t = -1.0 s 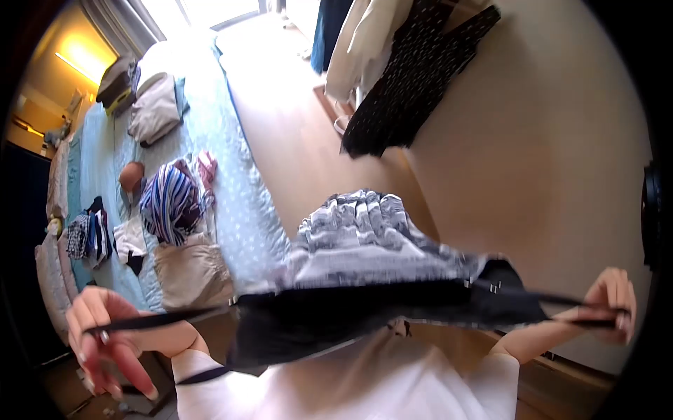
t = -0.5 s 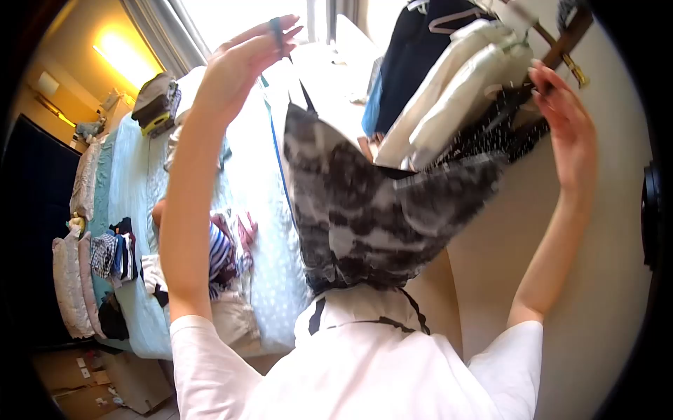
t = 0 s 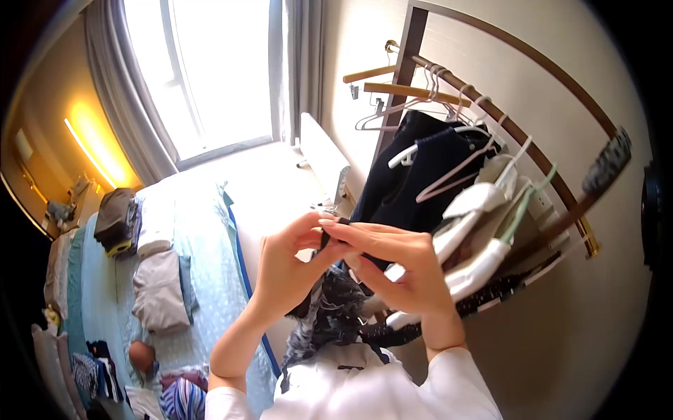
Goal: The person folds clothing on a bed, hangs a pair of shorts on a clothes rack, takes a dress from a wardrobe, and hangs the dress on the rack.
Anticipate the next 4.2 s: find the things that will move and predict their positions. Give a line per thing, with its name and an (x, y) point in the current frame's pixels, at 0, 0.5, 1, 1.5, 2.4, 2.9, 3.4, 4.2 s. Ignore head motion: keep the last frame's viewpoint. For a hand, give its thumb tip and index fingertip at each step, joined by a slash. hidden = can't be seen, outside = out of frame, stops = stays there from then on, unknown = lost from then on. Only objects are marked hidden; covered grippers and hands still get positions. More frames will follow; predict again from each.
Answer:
gray and black patterned dress: (331, 307) (282, 130) (290, 88) (313, 82) (333, 91) (334, 98) (331, 96) (320, 77)
left hand: (340, 238)/(336, 220) (275, 100)/(284, 102) (307, 81)/(308, 82) (347, 47)/(352, 45) (385, 53)/(387, 54) (387, 54)/(389, 55) (386, 50)/(389, 52) (390, 48)/(395, 50)
right hand: (361, 256)/(339, 222) (323, 112)/(319, 96) (321, 80)/(317, 66) (355, 77)/(373, 69) (338, 68)/(354, 68) (339, 74)/(357, 70) (341, 65)/(359, 57) (326, 61)/(346, 51)

